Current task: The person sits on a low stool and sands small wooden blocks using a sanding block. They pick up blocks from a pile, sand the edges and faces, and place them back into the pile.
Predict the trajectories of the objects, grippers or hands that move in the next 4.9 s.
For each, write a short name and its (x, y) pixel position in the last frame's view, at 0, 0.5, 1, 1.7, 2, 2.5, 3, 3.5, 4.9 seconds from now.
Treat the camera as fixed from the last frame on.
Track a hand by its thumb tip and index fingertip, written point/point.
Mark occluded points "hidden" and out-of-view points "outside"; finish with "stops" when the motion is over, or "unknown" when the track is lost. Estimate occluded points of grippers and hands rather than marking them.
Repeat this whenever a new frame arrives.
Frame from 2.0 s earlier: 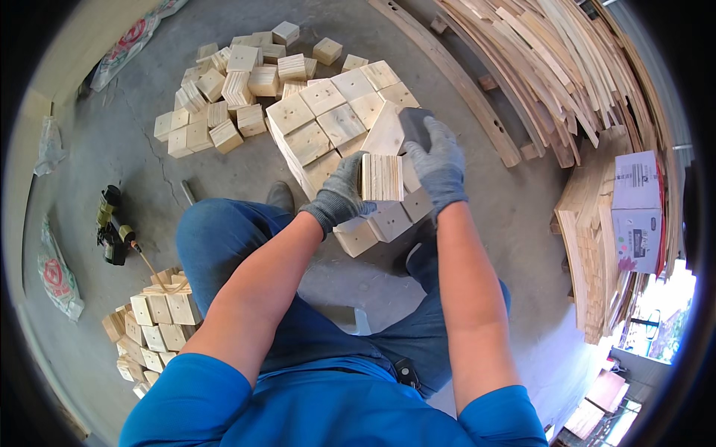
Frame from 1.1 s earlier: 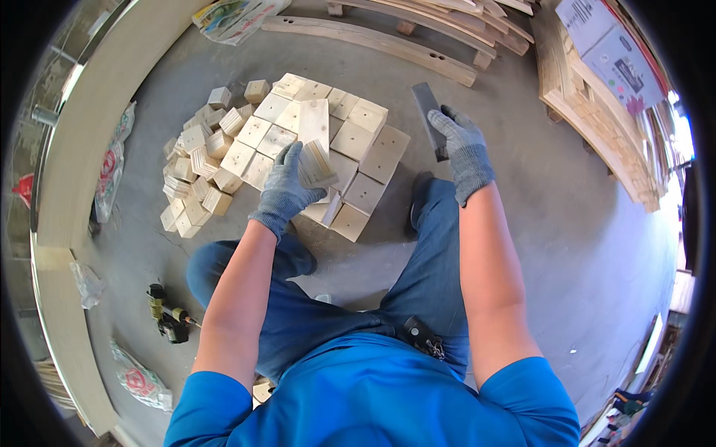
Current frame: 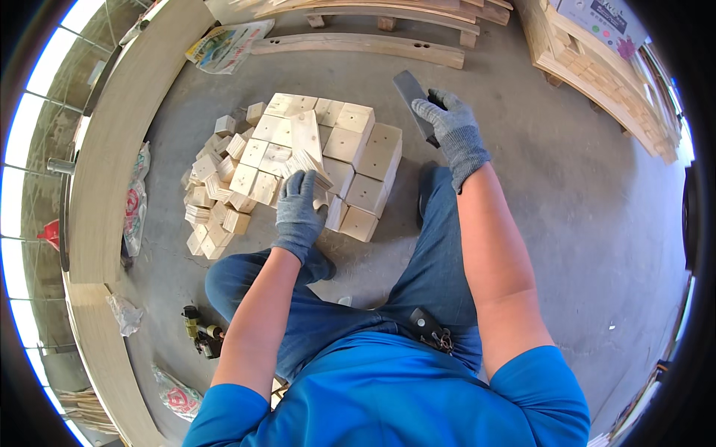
dark gray sanding block: (417, 106) (418, 111) (354, 168) (304, 143) (330, 177) (299, 143) (323, 191) (290, 148) (323, 191)
small wooden cube with striped grain: (310, 177) (306, 178) (320, 175) (319, 174) (321, 170) (319, 173) (321, 167) (318, 177) (321, 166)
left hand: (321, 207)/(310, 170) (314, 210)/(270, 180) (336, 203)/(293, 170) (334, 191)/(303, 166) (337, 190)/(306, 165) (335, 189)/(302, 166) (334, 184)/(306, 164) stops
right hand: (417, 102)/(428, 94) (413, 111)/(426, 96) (361, 186)/(360, 154) (311, 161)/(304, 139) (335, 198)/(326, 170) (305, 161)/(298, 137) (329, 214)/(318, 186) (298, 166)/(290, 142) (333, 215)/(318, 189)

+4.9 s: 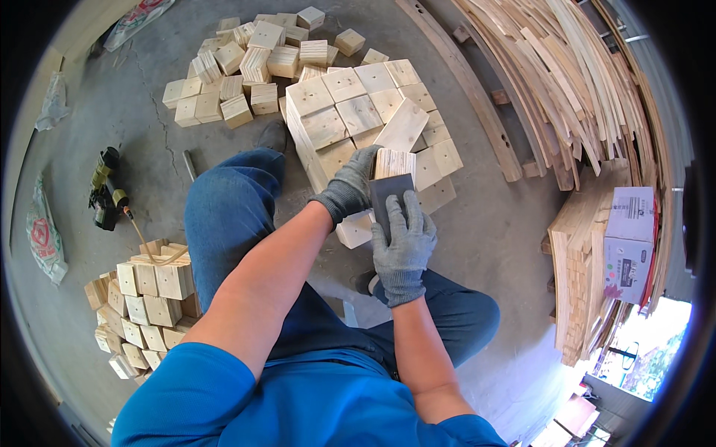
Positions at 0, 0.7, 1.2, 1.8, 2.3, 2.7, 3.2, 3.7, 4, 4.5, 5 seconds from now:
dark gray sanding block: (393, 202) (395, 182) (394, 146) (389, 209) (406, 130) (393, 205) (413, 130) (414, 209) (416, 155) (469, 179) (493, 209)
small wooden cube with striped grain: (394, 168) (384, 164) (377, 172) (394, 170) stops
left hand: (391, 194)/(382, 150) (386, 195)/(376, 149) (386, 196)/(378, 149) (390, 191)/(380, 150) (390, 200)/(377, 148) (390, 192)/(380, 150) (386, 199)/(378, 149) (385, 200)/(378, 148) (384, 200)/(377, 149) (384, 201)/(375, 145) (376, 197)/(388, 133)
right hand: (378, 228)/(393, 198) (378, 205)/(394, 175) (381, 170)/(394, 143) (374, 235)/(386, 205) (394, 152)/(407, 128) (379, 231)/(393, 201) (405, 149)/(419, 126) (397, 229)/(414, 204) (405, 175)/(419, 150) (465, 185)/(478, 171) (494, 211)/(502, 203)

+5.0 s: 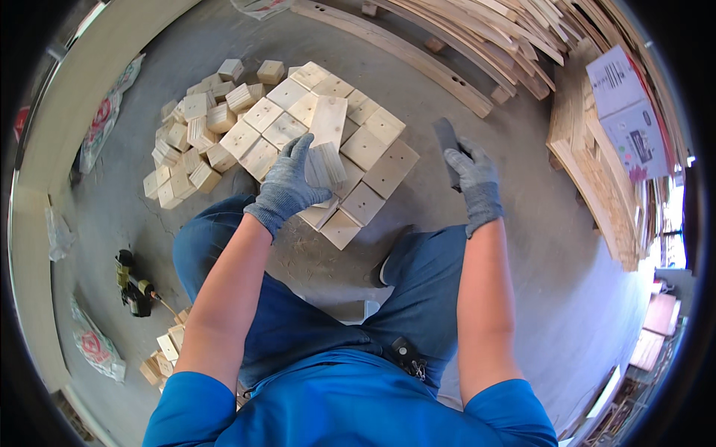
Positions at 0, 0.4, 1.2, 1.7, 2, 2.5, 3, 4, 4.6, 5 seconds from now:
dark gray sanding block: (450, 151) (441, 153) (439, 156) (426, 165) (365, 179) (340, 160) (344, 171) (344, 183) (339, 122) (347, 185)
left hand: (326, 194)/(309, 135) (320, 189)/(317, 135) (326, 215)/(336, 178) (325, 203)/(289, 151) (336, 203)/(301, 151) (341, 195)/(314, 156) stops
right hand: (448, 152)/(459, 141) (438, 157)/(450, 143) (437, 160)/(450, 145) (419, 175)/(435, 155) (364, 203)/(372, 175) (339, 183)/(339, 155) (340, 193)/(343, 165) (339, 210)/(340, 180) (337, 142)/(341, 116) (343, 209)/(346, 178)

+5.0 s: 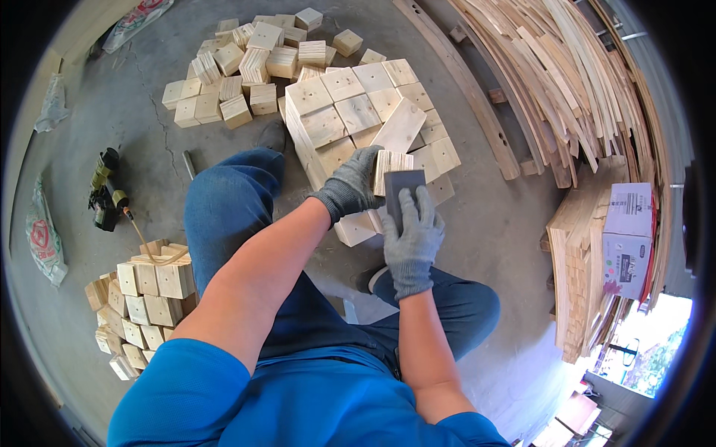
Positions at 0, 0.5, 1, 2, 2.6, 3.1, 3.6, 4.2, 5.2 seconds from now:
dark gray sanding block: (405, 198) (413, 134) (393, 201) (393, 202) (400, 145) (392, 198) (403, 145) (398, 185) (401, 185)
right hand: (390, 217)/(407, 191) (403, 154)/(417, 131) (379, 223)/(392, 197) (377, 226)/(391, 199) (387, 165)/(400, 141) (378, 221)/(389, 193) (391, 166)/(403, 139) (385, 208)/(396, 181) (390, 207)/(403, 180)

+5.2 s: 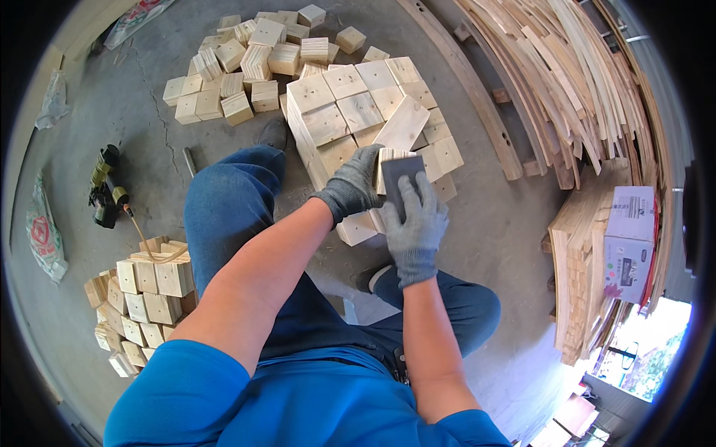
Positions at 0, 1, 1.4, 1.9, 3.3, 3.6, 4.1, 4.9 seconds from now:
dark gray sanding block: (404, 184) (398, 188) (404, 158) (401, 202) (417, 139) (421, 181) (421, 172) (414, 210)
right hand: (391, 207)/(406, 180) (385, 212)/(397, 184) (390, 181)/(403, 154) (387, 226)/(400, 199) (406, 161)/(419, 136) (403, 197)/(420, 174) (409, 191)/(424, 167) (398, 232)/(415, 205)

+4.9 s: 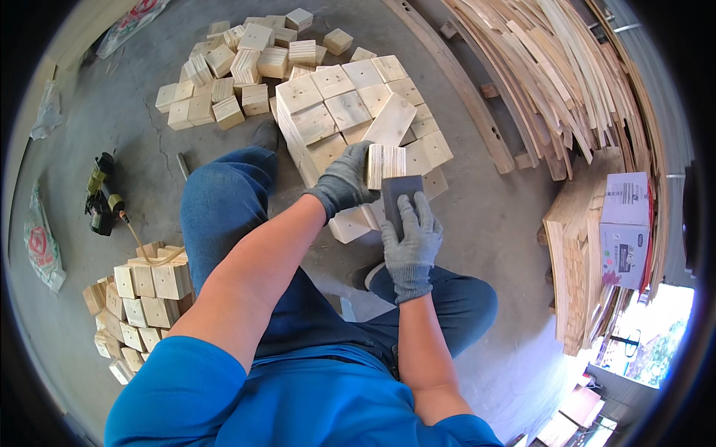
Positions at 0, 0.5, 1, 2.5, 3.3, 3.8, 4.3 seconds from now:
dark gray sanding block: (404, 203) (415, 221) (415, 229) (419, 220) (407, 134) (401, 206) (405, 130)
left hand: (379, 192)/(374, 147) (375, 197)/(363, 134) (379, 191)/(373, 134) (364, 199)/(355, 133) (378, 195)/(369, 145) stops
right hand: (389, 226)/(405, 199) (405, 234)/(423, 217) (408, 233)/(421, 224) (410, 227)/(429, 214) (396, 155)/(408, 134) (387, 229)/(402, 205) (395, 148)/(408, 128)

